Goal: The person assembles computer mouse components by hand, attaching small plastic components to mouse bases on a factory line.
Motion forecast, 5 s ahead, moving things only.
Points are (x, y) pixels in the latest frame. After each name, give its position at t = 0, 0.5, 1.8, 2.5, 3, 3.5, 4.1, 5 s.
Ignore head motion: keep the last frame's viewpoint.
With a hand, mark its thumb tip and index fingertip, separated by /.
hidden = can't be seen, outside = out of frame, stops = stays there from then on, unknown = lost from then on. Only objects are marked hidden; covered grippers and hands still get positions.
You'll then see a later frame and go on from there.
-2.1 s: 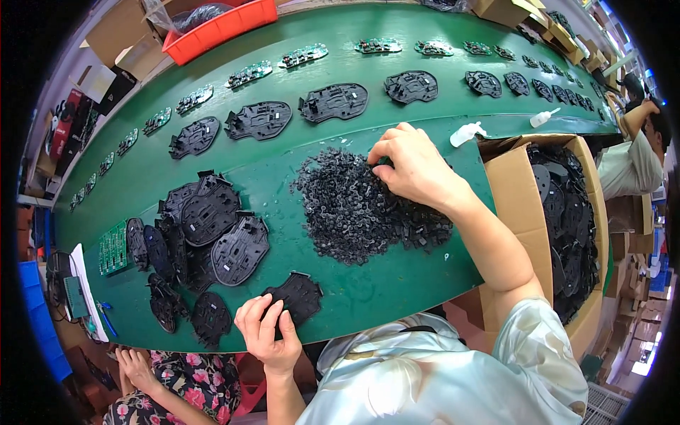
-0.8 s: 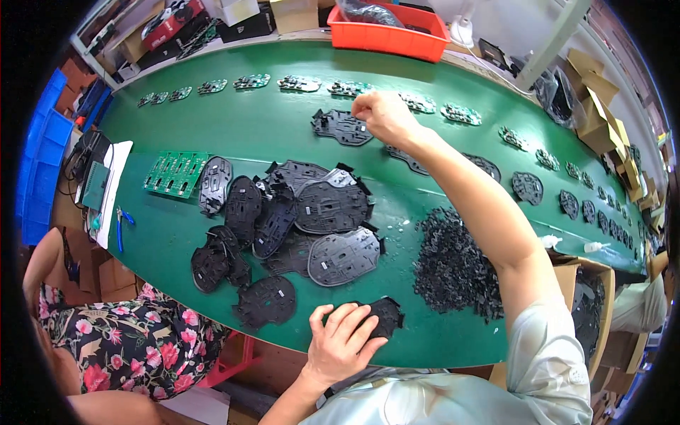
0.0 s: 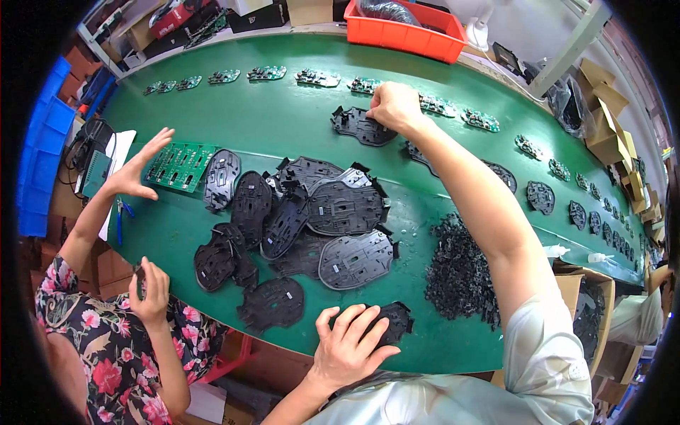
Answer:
black plastic mouse base: (385, 323) (380, 325) (386, 323) (384, 318) (385, 319) (389, 315) (396, 329) (395, 334)
left hand: (395, 348)/(383, 323) (392, 347)/(379, 315) (367, 334)/(370, 307) (377, 332)/(367, 304) (379, 335)/(363, 302) (387, 321)/(403, 303) (388, 314)/(399, 278) (382, 315)/(404, 293)
right hand: (372, 113)/(373, 111) (410, 115)/(410, 112) (385, 364)/(387, 354) (428, 305)/(429, 291) (416, 295)/(418, 290) (435, 302)/(436, 297) (455, 291)/(458, 284) (449, 296)/(453, 291)

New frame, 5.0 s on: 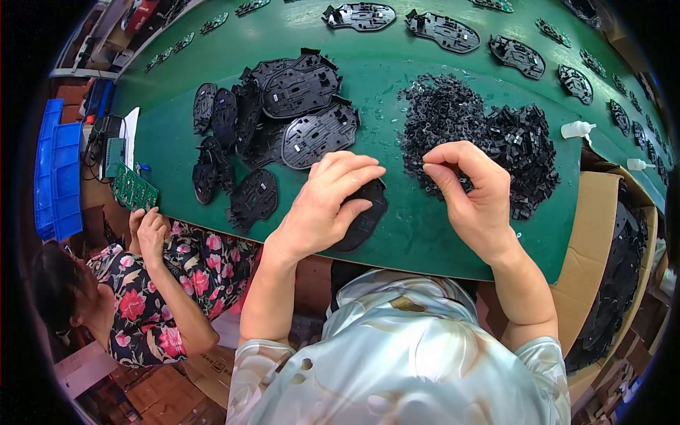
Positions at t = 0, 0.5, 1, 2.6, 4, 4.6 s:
black plastic mouse base: (359, 212) (353, 168) (285, 32) (315, 16) stops
left hand: (362, 200)/(380, 170) (335, 154)/(325, 123) (269, 28)/(257, 22) (354, 132)/(360, 110) (362, 207)/(363, 199) (357, 209)/(360, 201)
right hand: (431, 168)/(432, 159) (443, 156)/(443, 147) (435, 171)/(435, 158) (490, 129)/(496, 119) (477, 84)/(483, 77) (474, 85)/(471, 80)

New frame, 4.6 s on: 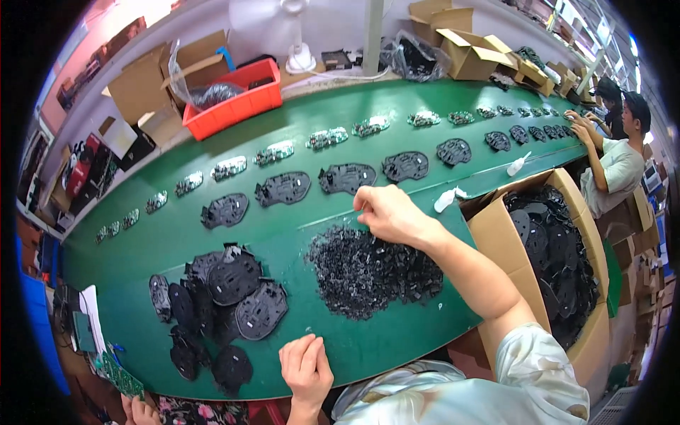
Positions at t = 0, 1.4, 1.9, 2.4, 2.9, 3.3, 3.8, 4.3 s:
black plastic mouse base: (234, 278) (234, 278) (234, 278) (234, 278) (234, 278) (234, 278) (234, 278) (249, 280)
small black plastic part: (357, 214) (264, 195) (252, 180) (261, 179) hidden hidden hidden hidden
left hand: (320, 346)/(319, 341) (327, 348)/(320, 344) (335, 349)/(329, 344) (335, 349)/(329, 343) (331, 347)/(327, 343) (323, 348)/(319, 342) (262, 273)/(274, 245) (256, 269)/(268, 257)
right hand: (363, 215)/(360, 212) (263, 193)/(264, 192) (252, 176)/(252, 177) (255, 183)/(263, 167) (258, 174)/(260, 166) (322, 254)/(322, 245) (365, 268)/(367, 262) (365, 229)/(369, 223)

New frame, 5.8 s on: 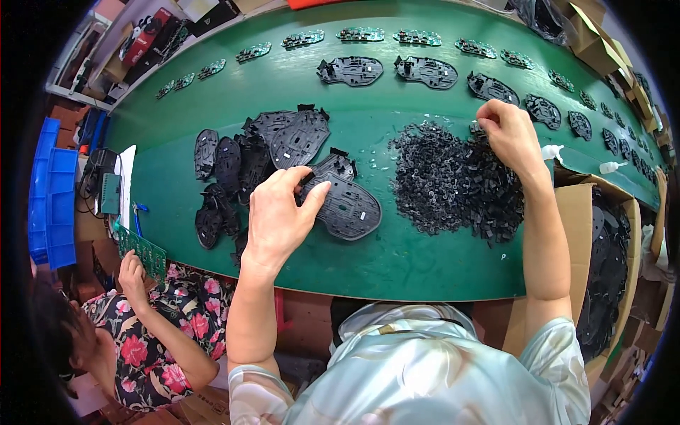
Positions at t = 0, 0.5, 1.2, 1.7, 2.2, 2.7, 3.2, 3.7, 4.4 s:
black plastic mouse base: (342, 204) (298, 124) (277, 87) (285, 81) stops
small black plastic part: (477, 122) (480, 149) (490, 151) (480, 149) (324, 85) (301, 66) (304, 68) (309, 67) (312, 73)
left hand: (323, 186)/(307, 171) (271, 99)/(255, 97) (263, 77)/(248, 86) (335, 202)/(332, 185) (368, 224)/(366, 209) (372, 227)/(368, 213) unknown
right hand: (484, 122)/(480, 117) (490, 149)/(481, 143) (495, 152)/(490, 140) (484, 146)/(485, 133) (326, 80)/(323, 72) (305, 64)/(300, 59) (311, 64)/(300, 58) (313, 63)/(306, 62) (312, 72)/(316, 67)

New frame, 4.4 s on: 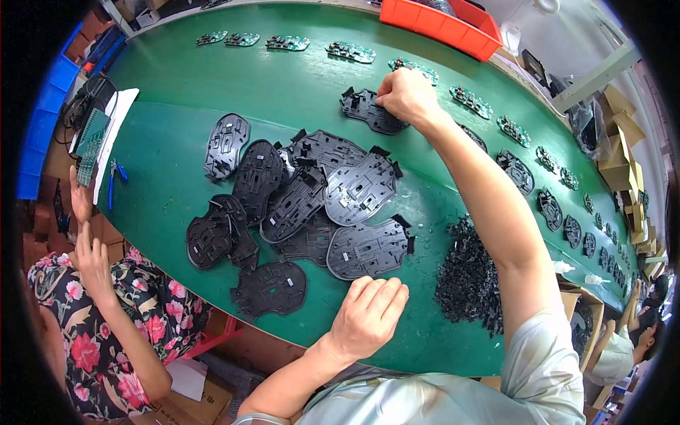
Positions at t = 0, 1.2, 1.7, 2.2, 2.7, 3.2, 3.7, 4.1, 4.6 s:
black plastic mouse base: (368, 250) (368, 250) (368, 250) (368, 250) (368, 250) (369, 235) (374, 250) (380, 256) (322, 105)
small black plastic part: (377, 101) (392, 102) (395, 104) hidden hidden hidden hidden hidden hidden
small black plastic part: hidden hidden hidden hidden hidden hidden (505, 223) (506, 220) (525, 223)
right hand: (378, 100)/(383, 96) (398, 100)/(393, 99) (397, 104)/(402, 99) (402, 102)/(408, 94) (510, 192)/(509, 185) (542, 229)/(539, 223) (508, 224)/(512, 218) (507, 222)/(508, 213) (528, 226)/(527, 220)

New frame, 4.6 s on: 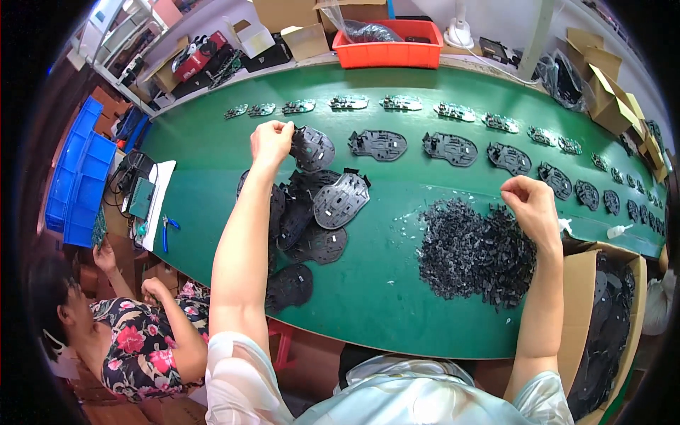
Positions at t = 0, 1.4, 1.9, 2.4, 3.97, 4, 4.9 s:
black plastic mouse base: (311, 149) (333, 144) stops
black plastic mouse base: (341, 200) (341, 200) (341, 200) (341, 200) (343, 202) (343, 204) (283, 147)
small black plastic part: (503, 192) (341, 134) (338, 135) (336, 134) hidden hidden hidden
small black plastic part: hidden hidden hidden hidden (482, 202) (483, 202) (490, 185)
left hand: (291, 122)/(285, 129) (399, 292)/(397, 284) (400, 292)/(396, 286) (398, 295)/(394, 288) (358, 179)/(355, 164) (358, 177)/(356, 163) (272, 134)/(259, 138)
right hand: (505, 193)/(505, 189) (343, 134)/(344, 136) (340, 128)/(343, 124) (334, 137)/(342, 122) (485, 202)/(490, 198) (485, 203)/(490, 199) (491, 189)/(492, 184)

